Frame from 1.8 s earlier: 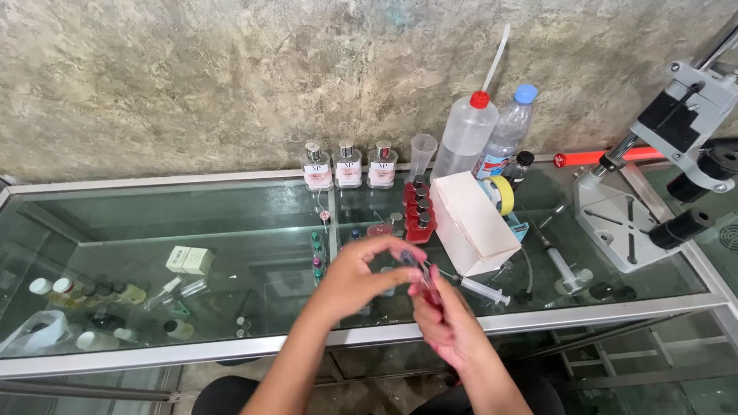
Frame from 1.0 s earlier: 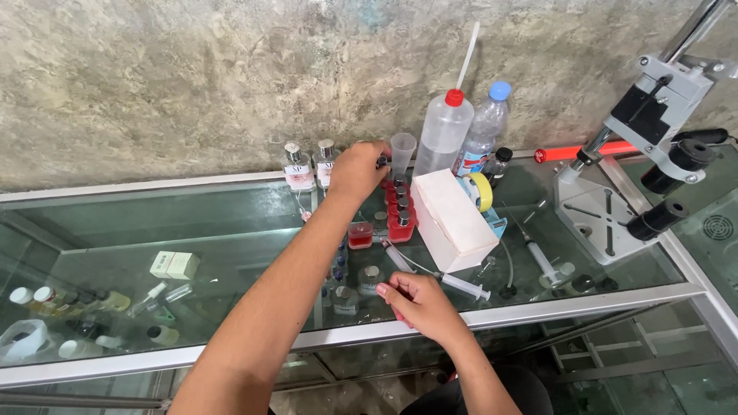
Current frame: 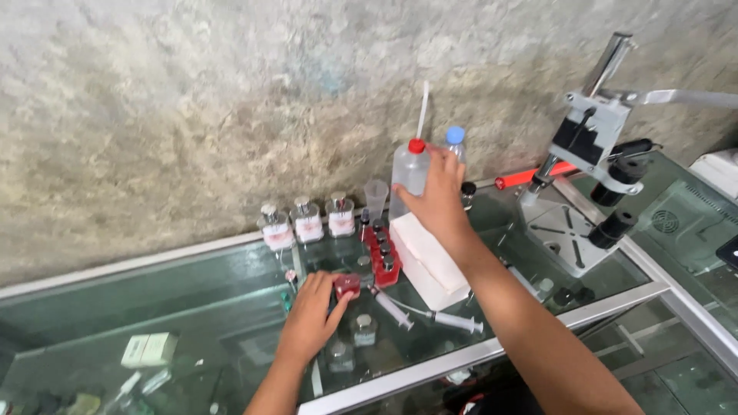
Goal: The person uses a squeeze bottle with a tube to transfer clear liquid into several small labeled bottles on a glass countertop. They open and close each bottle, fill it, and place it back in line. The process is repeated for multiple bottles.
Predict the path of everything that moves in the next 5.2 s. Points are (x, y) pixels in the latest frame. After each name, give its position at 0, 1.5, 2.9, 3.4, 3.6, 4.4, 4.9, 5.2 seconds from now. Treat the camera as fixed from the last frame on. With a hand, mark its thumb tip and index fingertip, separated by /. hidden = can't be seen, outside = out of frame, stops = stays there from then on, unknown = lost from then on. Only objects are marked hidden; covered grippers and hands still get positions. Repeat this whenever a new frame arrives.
translucent squeeze bottle with red cap and tube: (409, 179) (370, 302) (339, 303) (337, 303) (340, 303) (341, 303) (342, 306) (353, 311)
small glass bottle of red liquid: (347, 286) (281, 265) (251, 232) (243, 237) (246, 238) (246, 239) (253, 243) (273, 253)
left hand: (351, 294)/(345, 281) (298, 267)/(294, 247) (264, 231)/(264, 210) (256, 236)/(255, 216) (258, 238)/(258, 216) (261, 240)/(261, 217) (268, 243)/(265, 220) (286, 254)/(284, 234)
right hand: (395, 186)/(426, 147) (350, 292)/(380, 237) (309, 285)/(327, 257) (306, 290)/(325, 256) (311, 289)/(329, 254) (313, 292)/(330, 256) (315, 295)/(333, 252) (330, 299)/(352, 257)

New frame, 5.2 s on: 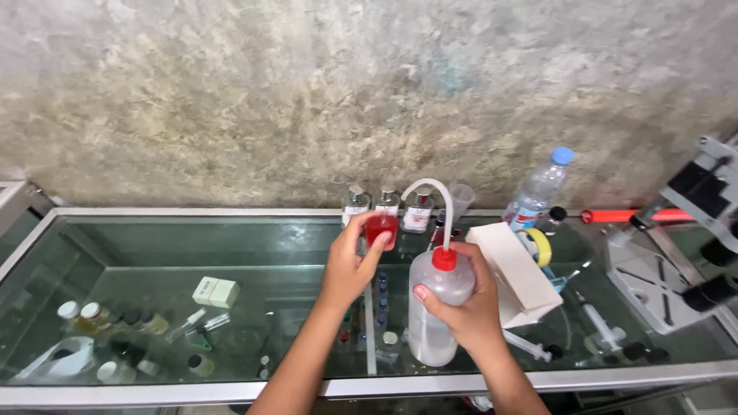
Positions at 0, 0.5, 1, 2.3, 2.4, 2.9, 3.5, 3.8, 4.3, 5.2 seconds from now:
translucent squeeze bottle with red cap and tube: (438, 305) (583, 160) (537, 153) (496, 192) (497, 191) stops
small glass bottle of red liquid: (382, 231) (408, 281) stops
silver spray pump with dip tube: hidden (364, 258) (364, 258) (364, 258) (364, 258) (364, 258) (364, 258) (364, 258) (364, 257) (386, 265)
left hand: (386, 235)/(385, 216) (410, 285)/(407, 271) (414, 286)/(409, 271) (413, 282)/(408, 271) (413, 283)/(409, 272) (412, 285)/(409, 271) (411, 287)/(410, 270) (411, 287)/(407, 263) (370, 265)/(358, 255) (385, 271)/(392, 260)
right hand: (419, 288)/(447, 253) (593, 118)/(650, 96) (529, 119)/(572, 100) (483, 168)/(518, 155) (483, 168)/(518, 154) (487, 176)/(524, 152) (412, 308)/(418, 272) (413, 310)/(420, 273) (399, 301)/(415, 260) (401, 293)/(406, 274)

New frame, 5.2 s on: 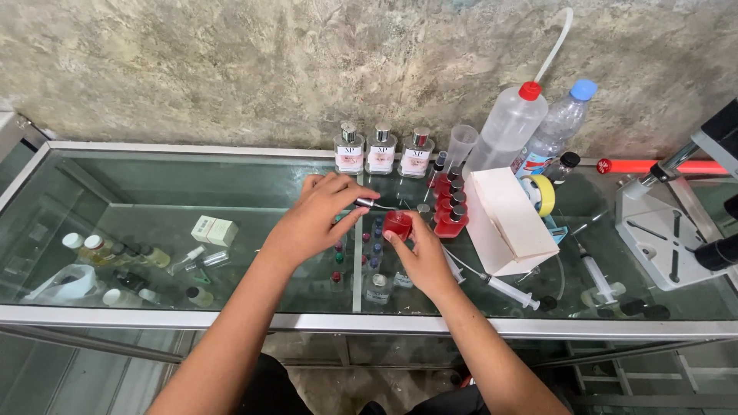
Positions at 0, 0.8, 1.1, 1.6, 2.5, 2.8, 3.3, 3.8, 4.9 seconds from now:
small glass bottle of red liquid: (397, 225) (409, 230) (422, 245) (436, 260) (470, 244) (460, 242) (455, 236) stops
clear perfume bottle with white and pink label: (348, 156) (348, 156) (348, 156) (348, 156) (348, 156) (348, 156) (348, 156) (350, 154) (386, 233)
silver spray pump with dip tube: (366, 203) (403, 212) (421, 221) (431, 238) (472, 237) (465, 236) (464, 225) stops
chrome perfume spray pump with dip tube: (348, 131) (348, 131) (348, 131) (348, 131) (348, 131) (348, 131) (348, 131) (349, 132) (376, 204)
left hand: (365, 210)/(374, 199) (405, 213)/(420, 195) (418, 219)/(431, 203) (438, 240)/(437, 219) (435, 263)/(435, 251) (434, 267)/(431, 258) (436, 265)/(434, 253) (360, 158)/(343, 124) (397, 201)/(390, 200)
right hand: (386, 235)/(395, 217) (396, 235)/(400, 216) (414, 244)/(410, 242) (423, 260)/(421, 255) (466, 248)/(467, 230) (462, 247)/(458, 232) (462, 246)/(467, 216) (474, 194)/(495, 154) (380, 252)/(384, 232)

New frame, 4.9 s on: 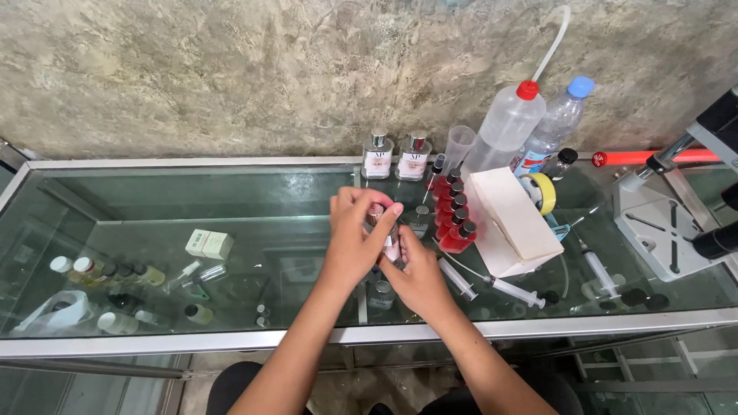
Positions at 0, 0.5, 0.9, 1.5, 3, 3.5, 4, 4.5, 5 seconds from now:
translucent squeeze bottle with red cap and tube: (505, 129) (505, 129) (505, 129) (505, 129) (481, 230) (418, 257) (400, 254) (396, 246) (398, 242)
clear perfume bottle with white and pink label: (387, 240) (381, 246) (384, 250) (383, 251) (386, 250) (347, 175) (328, 154) (329, 157) (337, 166)
chrome perfume spray pump with dip tube: (377, 212) (369, 211) (302, 175) (324, 197) (331, 209) hidden hidden hidden hidden
left hand: (399, 209)/(392, 208) (385, 223)/(379, 203) (310, 179)/(293, 175) (333, 204)/(323, 190) (407, 259)/(379, 238) (370, 189)/(355, 175) (349, 168)/(338, 153) (349, 162)/(338, 139) (297, 130)/(356, 137)
right hand: (383, 259)/(385, 239) (376, 263)/(387, 245) (377, 267)/(386, 239) (482, 131)/(538, 80) (469, 220)/(532, 163) (396, 248)/(423, 195) (374, 246)/(384, 189) (363, 229)/(388, 198) (362, 223)/(396, 186)

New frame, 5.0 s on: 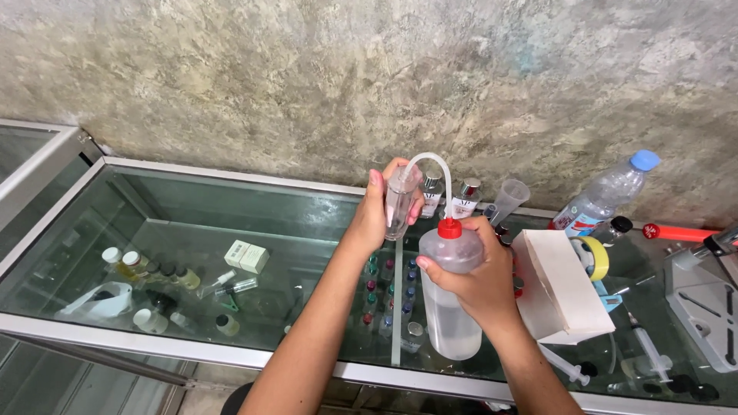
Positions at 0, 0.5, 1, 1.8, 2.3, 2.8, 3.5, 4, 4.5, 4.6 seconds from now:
left hand: (374, 167)/(423, 179) (361, 170)/(418, 180) (358, 169)/(417, 180) (372, 165)/(423, 181) (359, 170)/(413, 182) (358, 170)/(410, 177) (347, 171)/(414, 178) (355, 175)/(406, 185) stops

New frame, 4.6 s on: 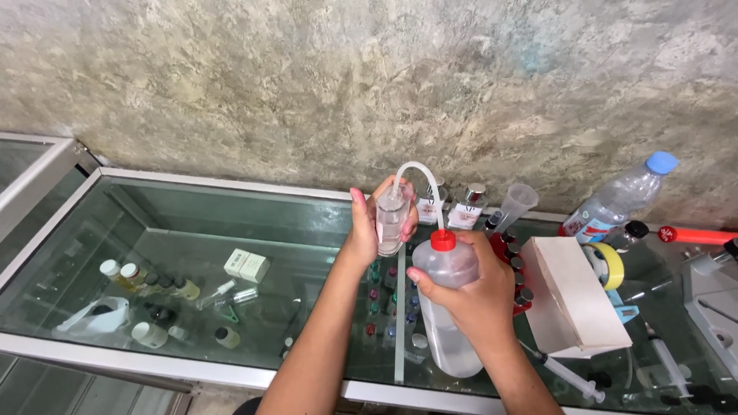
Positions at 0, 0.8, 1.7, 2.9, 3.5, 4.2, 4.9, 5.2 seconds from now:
translucent squeeze bottle with red cap and tube: (449, 303) (450, 304) (449, 305) (453, 312) (471, 338) (485, 332) stops
clear perfume bottle with white and pink label: (391, 220) (392, 222) (392, 224) (398, 223) (430, 237) (390, 284) (387, 288) (389, 297)
left hand: (353, 189)/(407, 198) (347, 185)/(416, 193) (349, 187)/(416, 196) (370, 192)/(420, 194) (463, 246)/(434, 231) (419, 293)/(395, 270) (421, 300)/(381, 257) (420, 212)/(413, 190)
right hand: (413, 273)/(450, 241) (409, 278)/(453, 236) (411, 281)/(455, 236) (412, 287)/(459, 245) (437, 306)/(494, 276) (457, 320)/(524, 283) stops

